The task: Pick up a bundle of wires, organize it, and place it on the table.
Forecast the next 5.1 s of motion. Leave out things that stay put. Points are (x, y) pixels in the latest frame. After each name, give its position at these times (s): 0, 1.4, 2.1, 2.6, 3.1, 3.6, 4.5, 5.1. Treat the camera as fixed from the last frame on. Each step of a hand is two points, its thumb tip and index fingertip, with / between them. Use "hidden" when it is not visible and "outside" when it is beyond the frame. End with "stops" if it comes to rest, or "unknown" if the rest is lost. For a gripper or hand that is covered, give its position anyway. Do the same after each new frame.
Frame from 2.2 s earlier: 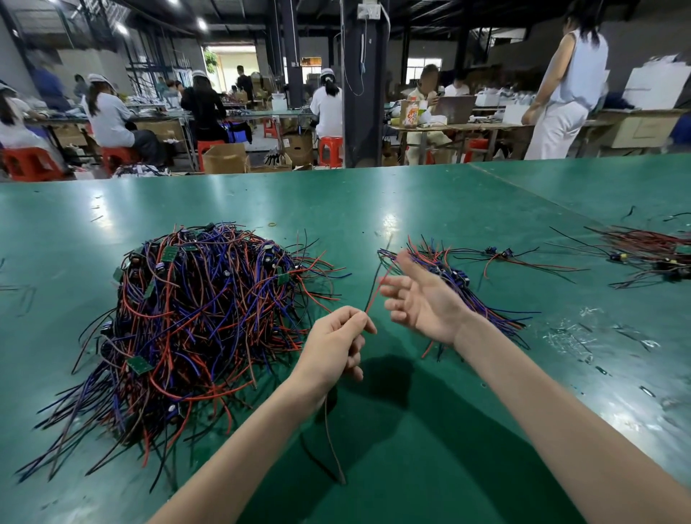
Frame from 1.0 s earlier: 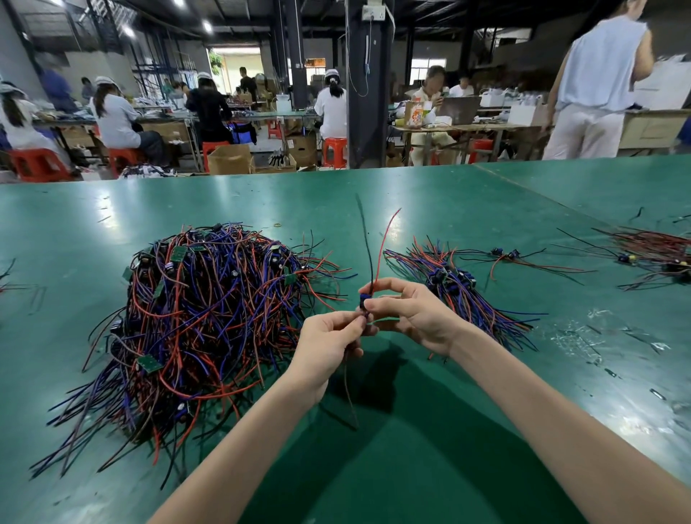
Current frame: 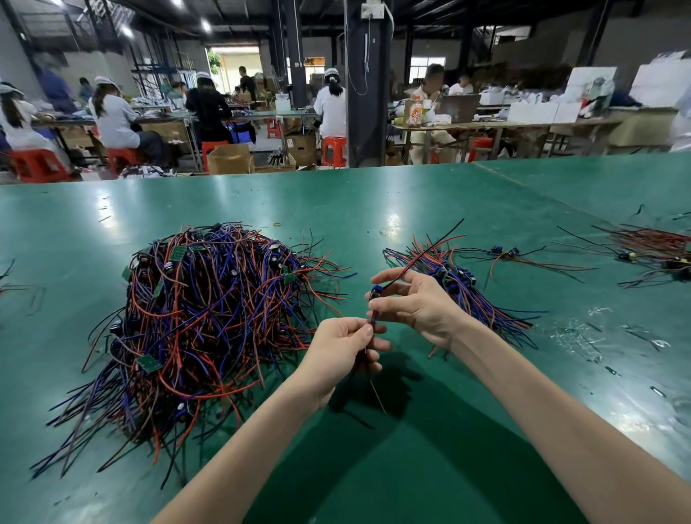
small circuit board with colored wires: (376, 293) (406, 277) (422, 256) (424, 257) (410, 278) (412, 285) (448, 273) hidden
left hand: (372, 326)/(387, 331) (389, 328)/(416, 337) (369, 333)/(375, 349) (392, 325)/(398, 338) (411, 348)/(414, 359) (418, 370)/(426, 376) (422, 385)/(432, 387) (399, 366)/(415, 367)
right hand: (371, 308)/(373, 285) (393, 288)/(401, 269) (411, 262)/(420, 248) (415, 264)/(426, 249) (402, 289)/(407, 271) (402, 281)/(404, 274) (453, 269)/(465, 272) (417, 268)/(436, 244)

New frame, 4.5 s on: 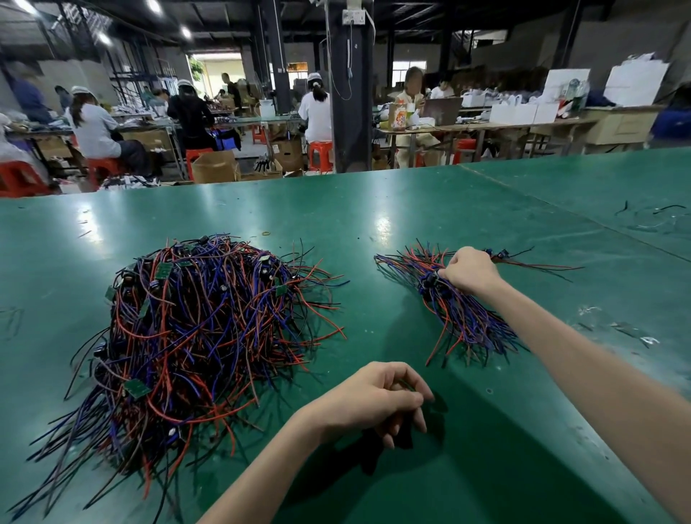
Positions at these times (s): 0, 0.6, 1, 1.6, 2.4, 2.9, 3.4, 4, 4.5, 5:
small circuit board with colored wires: hidden hidden (265, 259) (302, 231) (360, 332) (359, 351) (358, 372) (362, 377) (363, 387) (360, 382)
left hand: (420, 395)/(430, 397) (396, 376)/(413, 377) (275, 277)/(273, 269) (296, 229)/(293, 222) (361, 361)/(358, 347) (361, 348)/(363, 353) (363, 364)/(372, 360) (371, 360)/(369, 366) (378, 376)/(377, 383) (380, 366)/(377, 372)
right hand: (445, 274)/(457, 277) (410, 274)/(427, 249) (361, 326)/(364, 292) (377, 313)/(368, 304) (364, 322)/(357, 316) (351, 334)/(357, 332) (386, 293)/(393, 302) (389, 281)/(394, 296) (390, 284)/(405, 310) (408, 279)/(407, 295)

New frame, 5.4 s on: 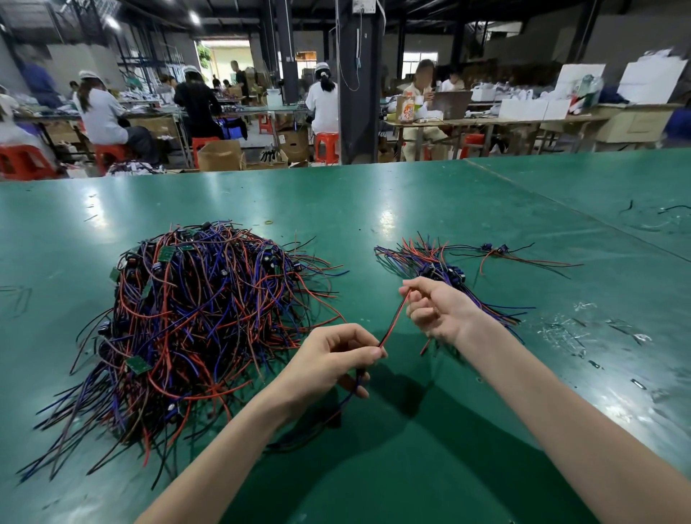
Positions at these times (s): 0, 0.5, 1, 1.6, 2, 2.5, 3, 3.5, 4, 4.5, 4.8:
small circuit board with colored wires: (364, 367) (346, 358) (346, 359) (347, 358) (349, 360) (356, 361) (346, 345) (351, 336) (352, 322) (364, 300) (370, 295)
left hand: (381, 353)/(383, 358) (362, 347)/(362, 352) (360, 348)/(362, 352) (362, 346)/(366, 352) (365, 347)/(369, 354) (371, 348)/(376, 356) (355, 322)/(364, 335) (351, 322)/(348, 321) (359, 340)/(360, 343) (364, 345)/(368, 346) (367, 351)/(371, 352)
right hand: (399, 285)/(404, 291) (398, 284)/(396, 296) (404, 267)/(397, 282) (404, 269)/(400, 282) (406, 276)/(401, 288) (408, 281)/(407, 287) (393, 275)/(375, 298) (346, 327)/(346, 332) (351, 316)/(344, 317) (355, 312)/(356, 315) (363, 315)/(362, 307)

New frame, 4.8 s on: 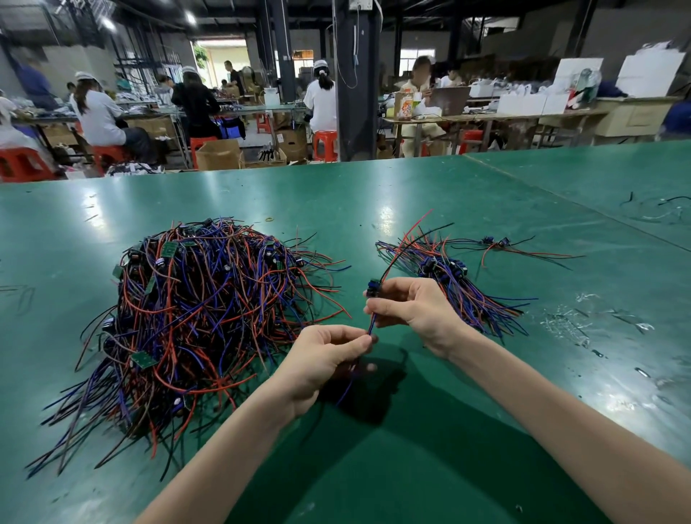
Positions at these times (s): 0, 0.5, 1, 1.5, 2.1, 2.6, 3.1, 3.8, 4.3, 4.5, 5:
small circuit board with colored wires: (374, 287) (401, 270) (415, 260) (398, 255) (398, 268) (407, 251) (403, 250) (435, 259) (439, 260) hidden hidden
left hand: (371, 343)/(376, 343) (378, 355)/(391, 353) (364, 348)/(371, 356) (348, 343)/(355, 353) (383, 330)/(381, 346) (358, 345)/(360, 361) (369, 359)/(366, 375) (381, 365)/(380, 386) (380, 367)/(380, 385) (386, 367)/(381, 388) (314, 244)/(326, 248)
right hand: (367, 308)/(366, 299) (391, 285)/(396, 279) (405, 273)/(408, 271) (391, 270)/(386, 266) (390, 281)/(393, 279) (400, 266)/(395, 263) (397, 266)/(389, 261) (437, 259)/(441, 255) (447, 256)/(454, 252) (399, 277)/(396, 277) (375, 314)/(376, 319)

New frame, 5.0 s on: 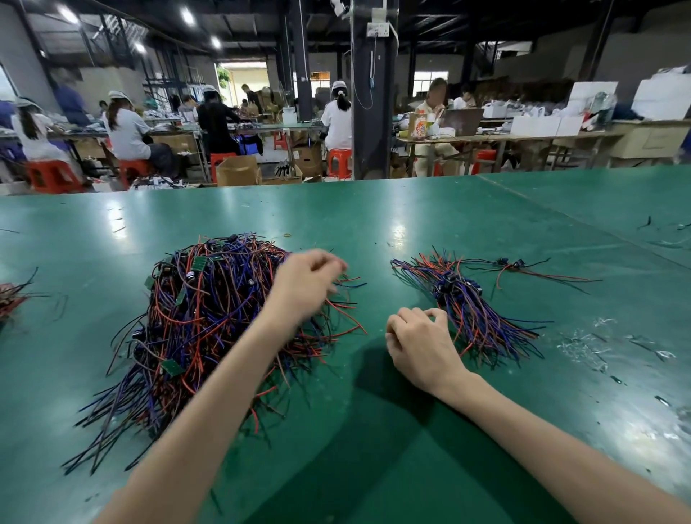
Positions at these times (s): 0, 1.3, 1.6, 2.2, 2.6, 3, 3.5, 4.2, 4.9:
small circuit board with colored wires: hidden (265, 184) (287, 220) (316, 196) (378, 340) (373, 358) (376, 355) (374, 355) (372, 369)
left hand: (335, 263)/(346, 267) (247, 174)/(249, 155) (260, 170)/(255, 144) (327, 191)/(312, 175) (395, 345)/(374, 327) (382, 342)/(385, 347) (378, 340)/(390, 344) (371, 339)/(385, 347) (386, 356)/(387, 362)
right hand: (390, 332)/(392, 336) (388, 323)/(402, 339) (387, 324)/(401, 340) (386, 313)/(391, 333) (380, 314)/(371, 319) (377, 320)/(373, 327) (391, 312)/(383, 316) (388, 313)/(388, 320) (413, 292)/(418, 301)

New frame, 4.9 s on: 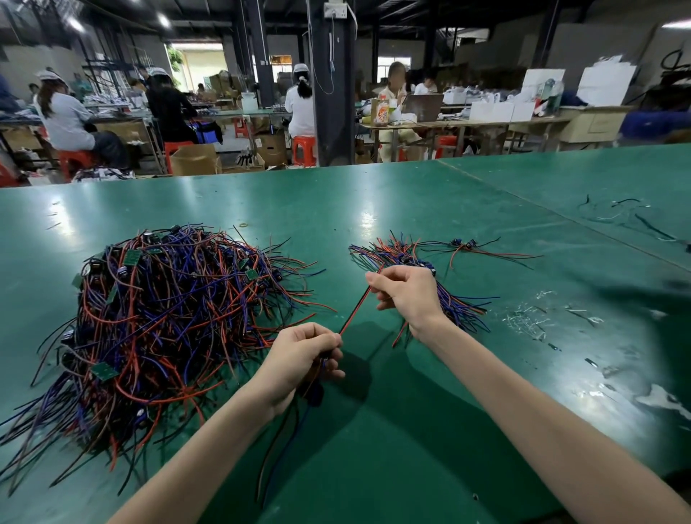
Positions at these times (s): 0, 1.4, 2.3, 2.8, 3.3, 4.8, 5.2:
small circuit board with colored wires: (325, 354) (322, 352) (324, 357) (318, 358) (316, 359) (328, 321) (331, 315)
left hand: (339, 341)/(338, 346) (336, 337)/(335, 342) (343, 335)/(339, 342) (337, 335)/(335, 341) (335, 337)/(332, 343) (321, 321)/(337, 326) (331, 330)/(338, 337)
right hand: (366, 275)/(370, 284) (384, 260)/(382, 271) (385, 253)/(385, 269) (386, 255)/(383, 272) (385, 260)/(383, 274) (329, 310)/(335, 314) (323, 319)/(327, 322)

